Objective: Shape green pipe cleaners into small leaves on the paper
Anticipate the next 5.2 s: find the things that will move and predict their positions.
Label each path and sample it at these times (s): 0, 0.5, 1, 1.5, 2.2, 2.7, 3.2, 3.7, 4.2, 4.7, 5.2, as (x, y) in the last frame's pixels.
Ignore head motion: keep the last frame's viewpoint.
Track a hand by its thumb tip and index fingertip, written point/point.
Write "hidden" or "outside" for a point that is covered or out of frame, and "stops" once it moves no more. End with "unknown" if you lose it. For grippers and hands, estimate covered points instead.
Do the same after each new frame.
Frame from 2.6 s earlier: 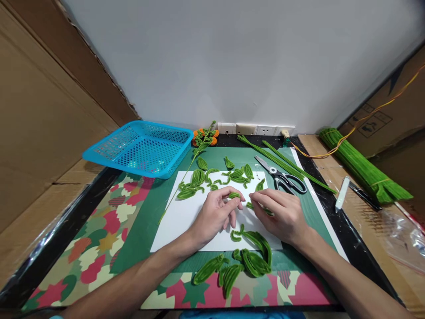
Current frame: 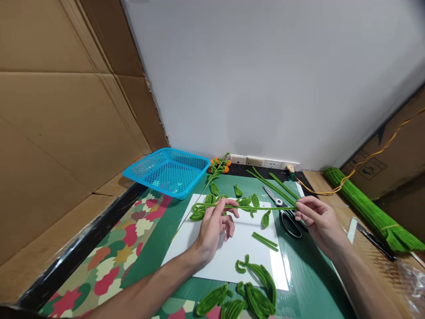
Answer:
long green pipe cleaner: (247, 208) (249, 201) (243, 226) (234, 233) (228, 239) (238, 203) (239, 199) (238, 210) (228, 233) (230, 243) (254, 237)
left hand: (228, 197)/(236, 206) (222, 195)/(231, 200) (212, 196)/(223, 220) (216, 195)/(220, 204) (247, 216)/(250, 217) (227, 200)/(230, 203) (234, 198)/(239, 198) (219, 190)/(223, 205) (209, 189)/(208, 213) (241, 210)/(231, 235) (255, 231)/(247, 258)
right hand: (296, 204)/(298, 203) (304, 199)/(304, 195) (286, 206)/(287, 203) (271, 216)/(271, 215) (281, 208)/(281, 208) (292, 202)/(293, 203) (286, 206)/(289, 203) (288, 205)/(289, 198) (270, 224)/(270, 219) (267, 224)/(268, 219) (273, 222)/(272, 215)

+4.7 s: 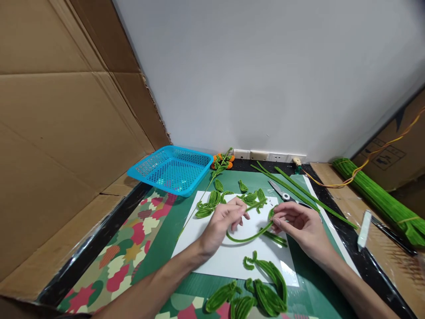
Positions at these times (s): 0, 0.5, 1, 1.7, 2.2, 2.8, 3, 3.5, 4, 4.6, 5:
long green pipe cleaner: (236, 240) (260, 234) (265, 227) (263, 226) (266, 225) (266, 226) (266, 226) (264, 223) (264, 219) (265, 220) (266, 216)
left hand: (246, 206)/(236, 232) (262, 227)/(254, 255) (265, 227)/(265, 247) (264, 226)/(260, 245) (265, 225)/(261, 243) (264, 225)/(256, 243) (265, 224)/(255, 241) (261, 219)/(255, 239) (259, 218)/(248, 234) stops
right hand: (274, 220)/(275, 214) (280, 217)/(279, 210) (280, 218)/(279, 211) (274, 222)/(270, 225) (277, 219)/(272, 220) (277, 220)/(273, 222) (278, 221)/(274, 223) (282, 216)/(279, 217) (283, 212)/(279, 215) (282, 209)/(279, 211) (285, 208)/(283, 209)

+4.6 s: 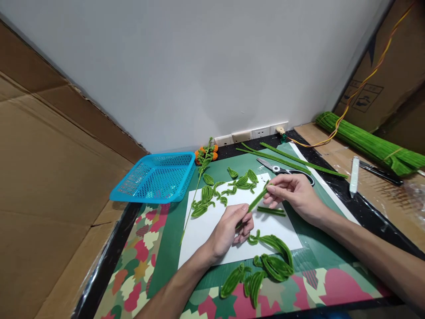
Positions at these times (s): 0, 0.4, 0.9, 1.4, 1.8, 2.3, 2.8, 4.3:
long green pipe cleaner: (254, 203) (254, 200) (256, 198) (257, 195) (259, 192) (260, 185) (259, 188) (255, 190)
left hand: (249, 203)/(245, 222) (248, 202)/(245, 221) (248, 200)/(246, 220) (247, 198)/(245, 217) (248, 198)/(243, 216) (237, 193)/(241, 211) (241, 197)/(240, 214) (235, 193)/(234, 207)
right hand: (267, 188)/(267, 190) (269, 187)/(269, 187) (270, 184)/(270, 184) (272, 182)/(272, 181) (276, 176)/(277, 176) (281, 172)/(283, 171) (279, 175)/(280, 173) (277, 180)/(276, 178)

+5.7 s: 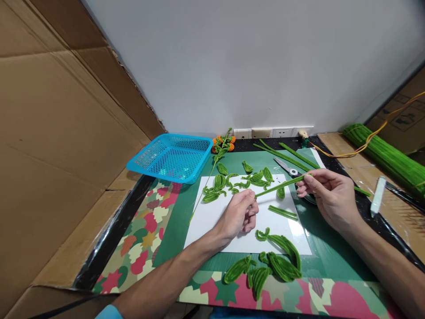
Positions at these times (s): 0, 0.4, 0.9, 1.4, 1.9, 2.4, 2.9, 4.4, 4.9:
long green pipe cleaner: (278, 187) (277, 188) (274, 187) (275, 187) (275, 186) (274, 185) (273, 185) (279, 200) (275, 197)
left hand: (259, 189)/(251, 205) (258, 186)/(250, 208) (254, 186)/(248, 204) (256, 188)/(248, 204) (258, 187)/(247, 203) (256, 185)/(253, 200) (264, 191)/(262, 192) (275, 200)/(271, 208) (273, 198)/(267, 201)
right hand: (304, 178)/(304, 176) (303, 179)/(302, 178) (298, 181)/(298, 179) (300, 180)/(300, 179) (299, 180)/(299, 179) (299, 177)/(296, 179) (301, 175)/(298, 178) (275, 202)/(281, 218) (273, 203)/(272, 202)

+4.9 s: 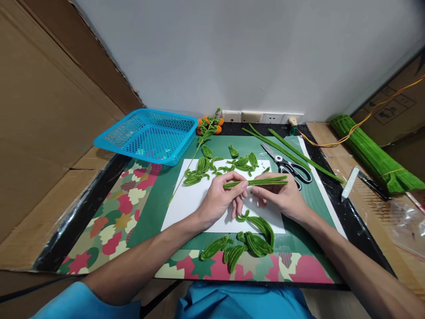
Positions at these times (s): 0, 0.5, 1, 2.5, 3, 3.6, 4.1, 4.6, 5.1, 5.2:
long green pipe cleaner: (255, 183) (260, 188) (260, 187) (255, 186) (253, 188) (256, 194) (257, 191) (255, 188) stops
left hand: (252, 184)/(247, 187) (252, 186)/(246, 192) (254, 188)/(246, 192) (254, 188)/(247, 193) (255, 190)/(250, 194) (259, 196)/(256, 200) (259, 193)/(255, 196) (258, 188)/(251, 191) stops
right hand: (252, 188)/(251, 187) (263, 191)/(265, 187) (261, 188)/(266, 186) (260, 195)/(256, 199) (260, 192)/(257, 194) (267, 198)/(262, 201) (263, 195)/(259, 197) (262, 191)/(255, 190) (260, 191)/(254, 190) (261, 187)/(254, 183)

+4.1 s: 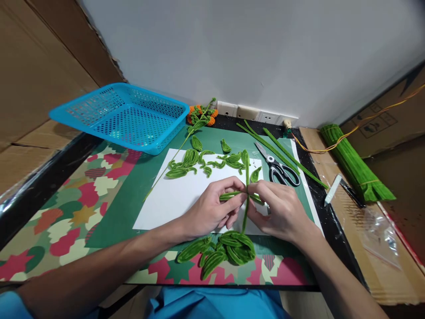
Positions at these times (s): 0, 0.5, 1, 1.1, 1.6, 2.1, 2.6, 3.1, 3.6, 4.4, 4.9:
long green pipe cleaner: (247, 193) (245, 190) (243, 189) (243, 189) (244, 189) (245, 192) (244, 199) (241, 199) (243, 196) (243, 198) (239, 194)
left hand: (249, 196)/(244, 198) (249, 190)/(241, 193) (248, 189)/(239, 194) (247, 188)/(239, 194) (247, 192)/(244, 194) (245, 194)/(245, 195) (241, 200)/(248, 204) (229, 202)/(244, 202) (228, 205)/(248, 202) (243, 198)/(245, 206) (230, 198)/(241, 201)
right hand: (253, 198)/(249, 199) (252, 194)/(245, 192) (250, 193)/(243, 191) (251, 189)/(245, 185) (256, 194)/(246, 192) (253, 198)/(246, 193) (250, 202)/(246, 201) (244, 194)/(241, 207) (243, 195)/(241, 209) (251, 200)/(243, 195) (246, 194)/(240, 205)

